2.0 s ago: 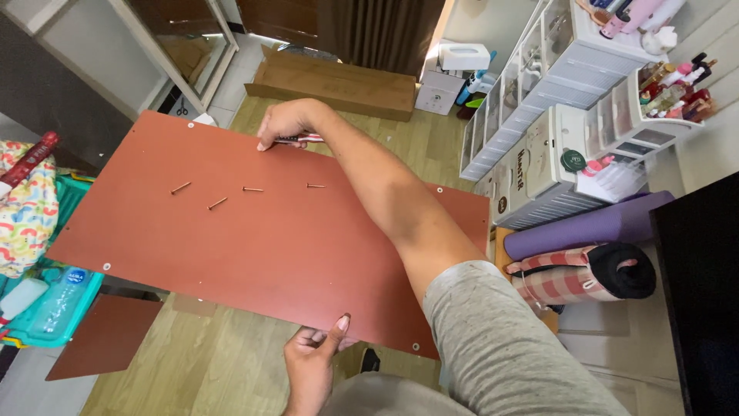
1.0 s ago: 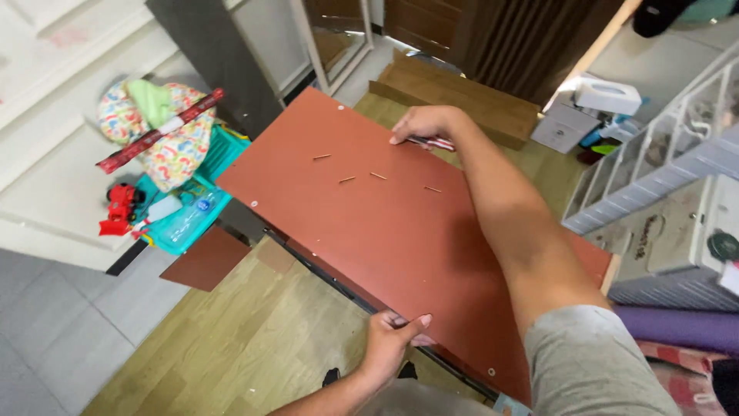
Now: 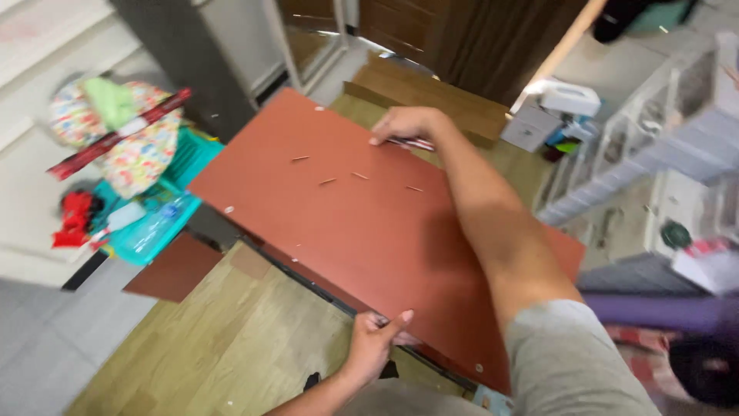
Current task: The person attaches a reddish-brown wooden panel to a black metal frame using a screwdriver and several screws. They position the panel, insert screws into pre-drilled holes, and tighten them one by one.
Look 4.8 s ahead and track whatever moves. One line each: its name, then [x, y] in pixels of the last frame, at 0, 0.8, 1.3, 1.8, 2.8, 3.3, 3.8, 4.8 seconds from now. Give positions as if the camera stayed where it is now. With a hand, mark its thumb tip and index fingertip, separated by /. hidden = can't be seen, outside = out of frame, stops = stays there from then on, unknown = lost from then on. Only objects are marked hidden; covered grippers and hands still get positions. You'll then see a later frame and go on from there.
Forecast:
reddish-brown wooden panel: [372, 229] [375, 225] [382, 250] stops
stars-and-stripes screwdriver: [410, 143] [416, 138] [478, 108] [515, 257] outside outside outside [125, 219]
long brass screw: [300, 159] [300, 159] [300, 159] [300, 159] [289, 200] hidden hidden [143, 81]
left hand: [408, 316]/[414, 323] [404, 306]/[405, 314] [372, 329]/[378, 326] [217, 287]/[222, 278] [289, 216]/[286, 212] [220, 204]/[232, 200] [162, 185]/[172, 185] [166, 126]/[175, 121]
right hand: [372, 144]/[376, 148] [377, 133]/[378, 137] [468, 132]/[460, 108] [491, 268]/[494, 223] outside outside outside [81, 219]/[99, 248]

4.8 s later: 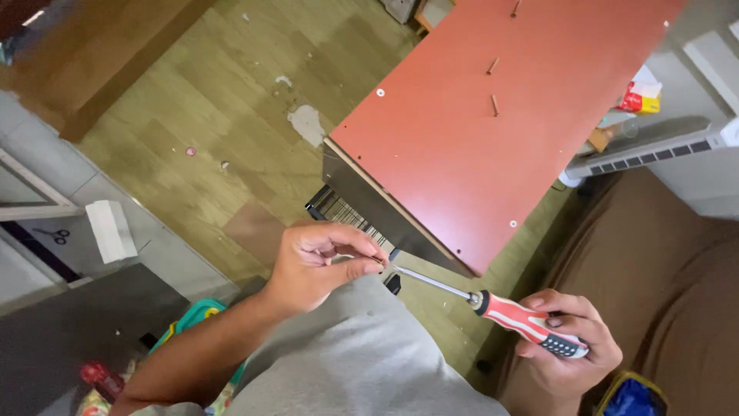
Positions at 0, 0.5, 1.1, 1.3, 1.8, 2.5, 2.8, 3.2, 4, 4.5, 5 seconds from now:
stars-and-stripes screwdriver: [499, 310] [444, 310] [483, 193] [469, 166] [460, 151] [454, 138] [449, 134] [444, 141] [459, 206] [471, 197] [611, 266]
long brass screw: [379, 261] [319, 231] [363, 157] [366, 148] [368, 120] [369, 119] [368, 135] [364, 126] [368, 105] [439, 139] [497, 167]
left hand: [370, 266]/[369, 251] [338, 254]/[340, 243] [376, 179]/[386, 145] [372, 166]/[377, 134] [373, 156]/[381, 127] [372, 171]/[380, 140] [368, 179]/[379, 152] [373, 171]/[382, 142] [375, 161]/[378, 92] [373, 153]/[378, 114] [340, 170]/[354, 136]
right hand: [520, 345]/[552, 323] [463, 344]/[488, 320] [492, 205]/[543, 172] [456, 169]/[488, 141] [429, 158]/[457, 133] [421, 146]/[454, 124] [418, 143]/[449, 121] [409, 148]/[443, 122] [377, 163]/[379, 148] [378, 156]/[383, 149] [520, 202]/[523, 208]

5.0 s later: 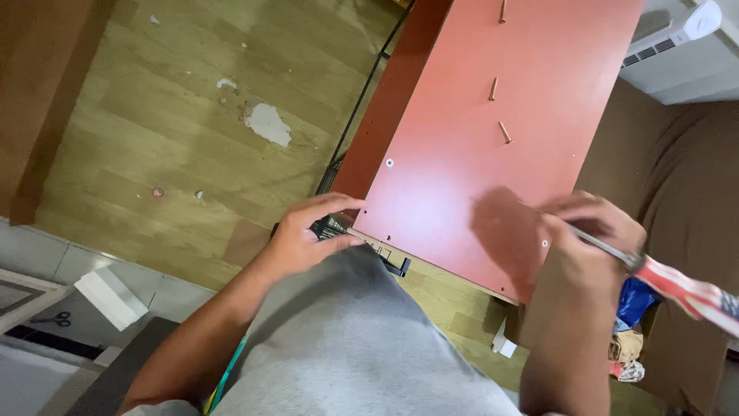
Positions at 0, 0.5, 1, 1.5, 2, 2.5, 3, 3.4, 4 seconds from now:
reddish-brown wooden panel: [508, 98] [496, 117] [493, 126] [490, 120] [474, 89] stops
stars-and-stripes screwdriver: [664, 277] [586, 335] [564, 328] [559, 327] [613, 365] [644, 397] [555, 286] [502, 235] [457, 231]
long brass screw: [530, 208] [565, 232] [534, 234] [531, 231] [565, 276] [510, 258] [433, 233] [378, 216] [365, 215]
left hand: [360, 244]/[360, 203] [351, 221]/[357, 193] [335, 187]/[348, 187] [334, 224]/[340, 181] [291, 222]/[289, 193] [290, 179]/[291, 166] [361, 234]/[371, 191] [360, 225]/[360, 203] [360, 228]/[356, 206]
right hand: [550, 217]/[555, 223] [574, 250]/[568, 240] [552, 249]/[538, 248] [547, 248]/[532, 247] [617, 281]/[599, 280] [651, 325]/[630, 317] [446, 238]/[451, 231] [393, 221]/[396, 218] [380, 224]/[376, 220]

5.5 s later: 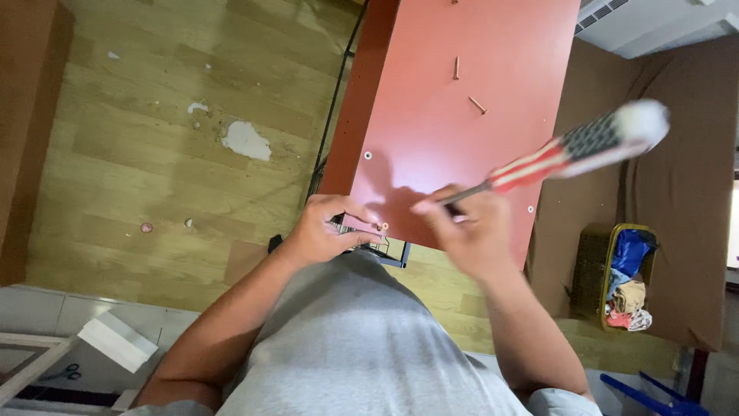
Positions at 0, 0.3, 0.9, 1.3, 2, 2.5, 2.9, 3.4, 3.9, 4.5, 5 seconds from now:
stars-and-stripes screwdriver: [537, 165] [502, 129] [455, 148] [453, 154] [442, 153] [442, 153] [442, 153] [442, 153] [456, 138] [491, 221] [437, 230]
long brass screw: [380, 226] [380, 226] [380, 226] [380, 226] [380, 226] [369, 228] [369, 231] [369, 236] [369, 236] [369, 236] [362, 238]
left hand: [376, 239]/[369, 220] [375, 242]/[368, 223] [375, 241]/[369, 222] [380, 243]/[377, 207] [356, 233]/[333, 218] [352, 230]/[334, 219] [352, 231]/[336, 223] [351, 234]/[337, 223] [367, 242]/[346, 201] [367, 238]/[358, 210] [370, 241]/[358, 217]
right hand: [420, 205]/[424, 205] [478, 200]/[482, 217] [477, 206]/[485, 224] [473, 206]/[486, 214] [396, 228]/[392, 212] [399, 234]/[374, 226] [394, 243]/[379, 229] [390, 239]/[404, 216] [452, 160]/[463, 117] [495, 230]/[585, 173] [434, 245]/[458, 218]

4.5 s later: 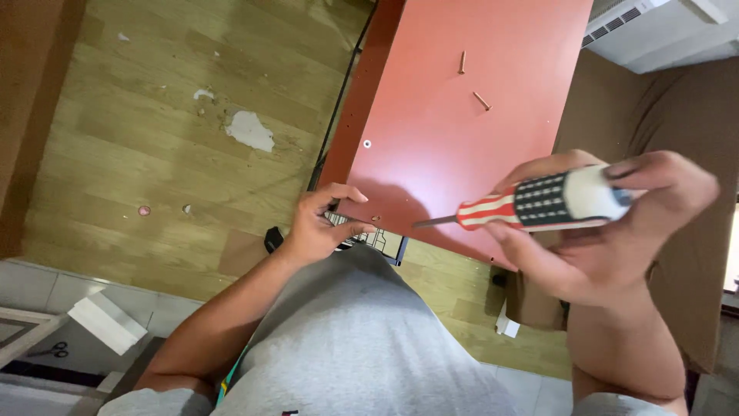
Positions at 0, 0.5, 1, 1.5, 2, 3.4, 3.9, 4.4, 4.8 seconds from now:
stars-and-stripes screwdriver: [502, 209] [446, 215] [428, 222] [415, 223] [429, 223] [583, 83] [573, 110] [556, 157] [492, 176]
long brass screw: [376, 218] [368, 222] [365, 222] [365, 224] [366, 227] [461, 152] [457, 173] [449, 211] [407, 214]
left hand: [370, 229]/[363, 201] [374, 232]/[363, 207] [372, 230]/[362, 209] [371, 230]/[361, 213] [372, 231]/[361, 214] [332, 230]/[327, 203] [340, 222]/[338, 210] [347, 225]/[334, 189] [396, 215]/[397, 185]
right hand: [505, 220]/[604, 159] [442, 231]/[470, 202] [453, 247]/[465, 196] [446, 258]/[435, 205] [453, 247]/[477, 196] [632, 69]/[622, 57] unknown

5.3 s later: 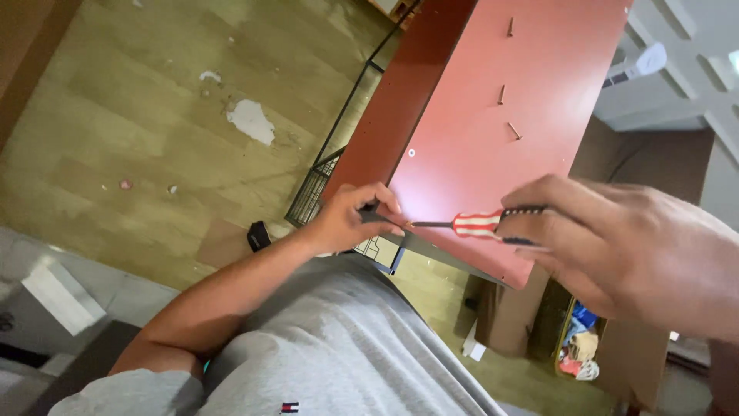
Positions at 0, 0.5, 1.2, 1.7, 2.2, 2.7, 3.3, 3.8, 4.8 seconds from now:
stars-and-stripes screwdriver: [479, 224] [474, 240] [482, 242] [477, 247] [477, 229] [459, 242] [472, 218] [469, 234] [465, 232]
long brass screw: [408, 224] [403, 213] [403, 217] [402, 216] [413, 206] [407, 217] [440, 206] [426, 213] [422, 212]
left hand: [398, 234]/[395, 213] [399, 233]/[402, 196] [388, 235]/[397, 201] [387, 230]/[388, 217] [389, 231]/[390, 217] [385, 227]/[387, 213] [381, 229]/[384, 213] [382, 230]/[384, 215] [381, 226]/[389, 208]
right hand: [539, 267]/[507, 227] [506, 286]/[518, 237] [527, 283]/[509, 246] [512, 289]/[529, 240] [511, 280]/[506, 230] [493, 290]/[523, 263] [507, 279]/[480, 228] [497, 279]/[487, 227] [494, 278]/[527, 249]

